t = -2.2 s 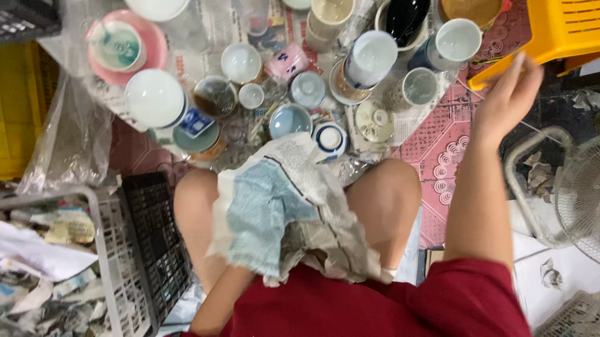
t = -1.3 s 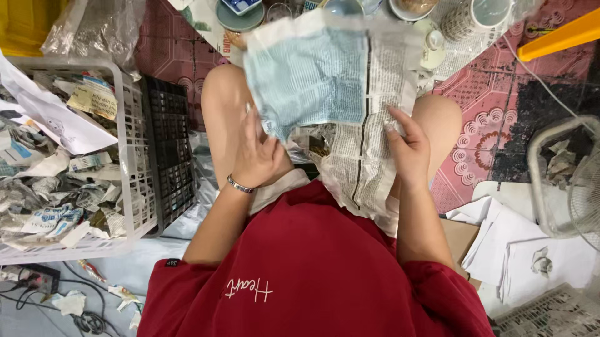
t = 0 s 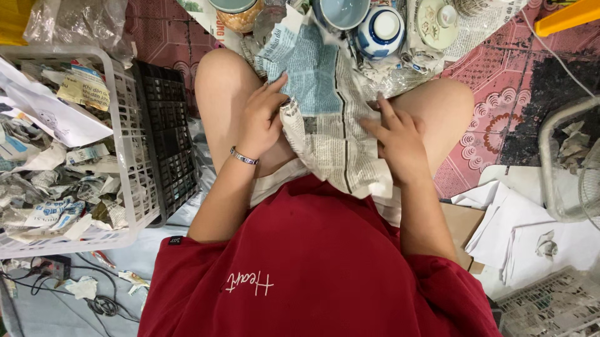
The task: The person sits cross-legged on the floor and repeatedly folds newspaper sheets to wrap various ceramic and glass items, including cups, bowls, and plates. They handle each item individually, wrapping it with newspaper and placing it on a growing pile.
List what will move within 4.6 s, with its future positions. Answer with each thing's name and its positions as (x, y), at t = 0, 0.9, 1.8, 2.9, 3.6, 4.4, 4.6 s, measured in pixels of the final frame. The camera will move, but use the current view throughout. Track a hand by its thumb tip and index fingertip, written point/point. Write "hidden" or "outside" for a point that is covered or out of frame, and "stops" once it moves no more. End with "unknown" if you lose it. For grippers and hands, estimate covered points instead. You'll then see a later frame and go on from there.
newspaper sheet with blue panel: (323, 108) (345, 81) (363, 134) (387, 94) (399, 93) (359, 113) (341, 139)
left hand: (285, 109)/(286, 99) (278, 91)/(269, 87) (337, 144)/(339, 61) (323, 112)/(329, 98) (324, 143)/(330, 118) (308, 116)/(310, 104) (299, 121)/(303, 114)
right hand: (380, 144)/(361, 122) (402, 121)/(402, 125) (438, 152)/(466, 158) (414, 107)/(428, 87) (431, 91)/(440, 77) (389, 134)/(391, 112) (392, 133)/(392, 124)

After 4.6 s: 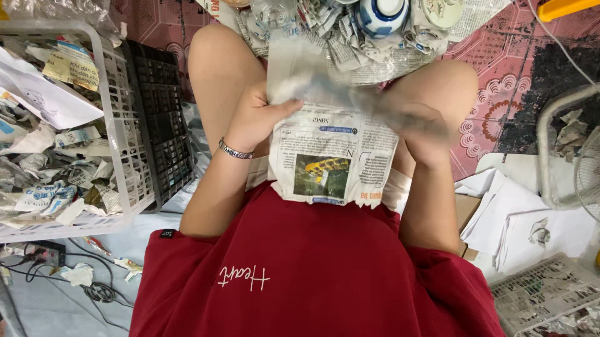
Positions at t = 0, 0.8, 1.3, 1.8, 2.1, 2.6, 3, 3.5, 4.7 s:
newspaper sheet with blue panel: (339, 126) (344, 120) (320, 95) (343, 133) (331, 123) (320, 124) (326, 78) (349, 114) (348, 128)
left hand: (297, 106)/(301, 98) (285, 89)/(296, 73) (292, 103)/(302, 75) (341, 136)/(343, 116) (314, 108)/(314, 101) (289, 81)/(278, 71) (284, 97)/(274, 52) (321, 113)/(304, 52) (322, 127)/(313, 86)
right hand: (393, 122)/(393, 112) (413, 118)/(404, 120) (407, 117)/(413, 87) (356, 129)/(347, 116) (352, 124)/(352, 111) (367, 123)/(364, 118) (380, 110)/(376, 108) (364, 129)/(361, 109) (370, 130)/(367, 126)

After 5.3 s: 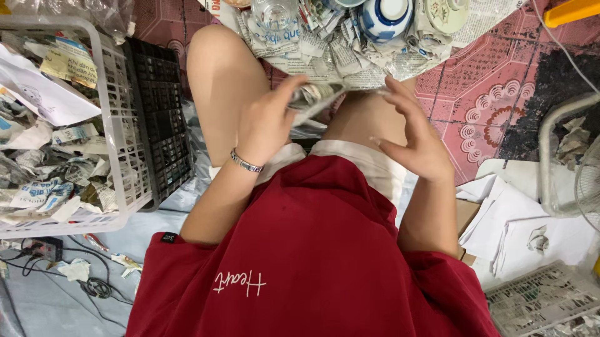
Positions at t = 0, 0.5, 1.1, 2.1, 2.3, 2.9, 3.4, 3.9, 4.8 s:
newspaper sheet with blue panel: (315, 98) (339, 141) (337, 146) (340, 140) (334, 149) (347, 123) (354, 128) (346, 143) (342, 131)
left hand: (299, 112)/(309, 79) (330, 139)/(341, 115) (333, 138)/(330, 125) (331, 134)/(329, 127) (329, 136)/(326, 133) (329, 122)/(325, 108) (330, 129)/(329, 110) (317, 123)/(329, 129) (323, 128)/(331, 118)
right hand: (373, 141)/(381, 95) (349, 142)/(341, 129) (338, 140)/(335, 127) (354, 135)/(353, 123) (360, 129)/(359, 125) (364, 127)/(356, 100) (361, 129)/(358, 115) (356, 144)/(353, 131) (355, 145)/(358, 99)

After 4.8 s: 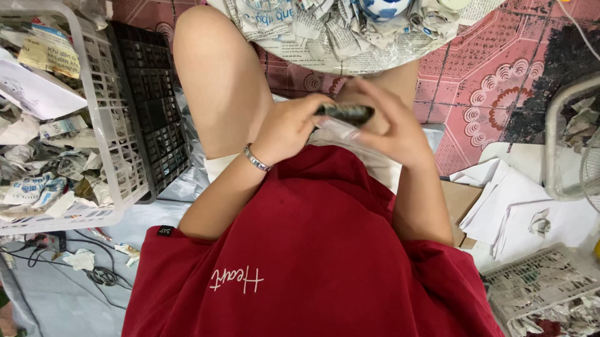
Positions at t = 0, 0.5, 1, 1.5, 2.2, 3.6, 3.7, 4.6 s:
newspaper sheet with blue panel: (341, 120) (336, 133) (317, 146) (308, 127) (341, 109) (420, 21) outside (449, 2)
cream ceramic lid with knob: hidden hidden hidden hidden hidden outside outside (530, 14)
left hand: (321, 117)/(330, 106) (330, 132)/(341, 117) (334, 114)/(309, 122) (307, 82)/(291, 94) (326, 111)/(326, 111) (417, 43)/(415, 81) (439, 28)/(434, 67) (452, 32)/(446, 60)
right hand: (355, 135)/(358, 86) (333, 139)/(327, 124) (311, 148)/(314, 139) (306, 133)/(314, 133) (362, 110)/(361, 111) (462, 2)/(480, 2) (461, 8)/(479, 7) (490, 39)/(499, 41)

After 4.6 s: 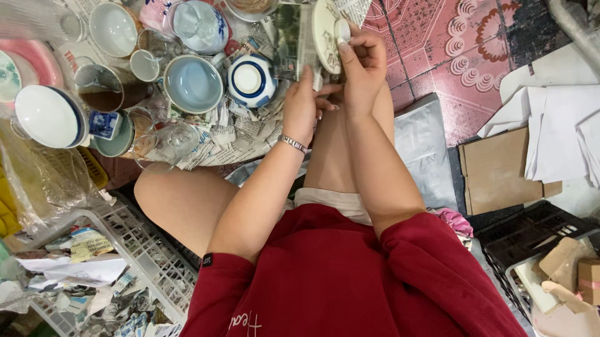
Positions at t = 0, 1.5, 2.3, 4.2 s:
newspaper sheet with blue panel: (295, 42) (327, 22) stops
cream ceramic lid with knob: (328, 36) (312, 13) (315, 19) (328, 23)
left hand: (305, 67)/(327, 81) (155, 207)/(145, 201) (154, 198)/(145, 192) (136, 188)/(130, 182)
right hand: (343, 48)/(353, 44) (306, 44)/(309, 14) (312, 60)/(313, 28) outside

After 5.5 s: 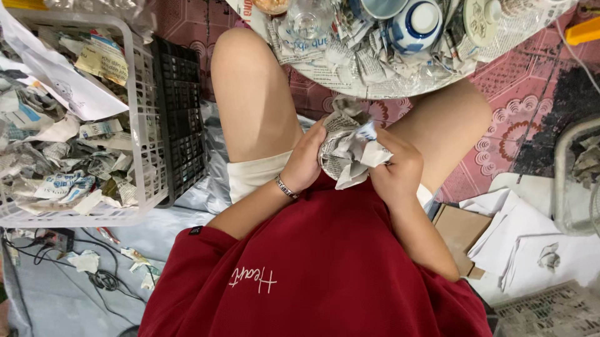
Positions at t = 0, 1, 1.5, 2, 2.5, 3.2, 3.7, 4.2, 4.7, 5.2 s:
torn crumpled newspaper sheet: (349, 145) (345, 122) (324, 126) (318, 134) (321, 133) (333, 133) (355, 113) (382, 98) (340, 81) (355, 112)
small orange and white cup: hidden hidden (348, 138) (413, 51) outside hidden hidden hidden hidden hidden
left hand: (322, 128)/(340, 116) (311, 112)/(335, 111) (319, 131)/(323, 115) (309, 112)/(329, 108) (311, 111)/(323, 104) (304, 108)/(336, 107) (286, 113)/(314, 82) (334, 124)/(335, 86) (340, 116)/(331, 87) (348, 118)/(332, 76)
right hand: (369, 147)/(370, 133) (355, 157)/(356, 136) (358, 140)/(360, 114) (424, 61)/(430, 36) outside (349, 144)/(381, 96) (415, 104)/(406, 98) (409, 113)/(401, 105) (395, 141)/(400, 94) (379, 123)/(371, 115)

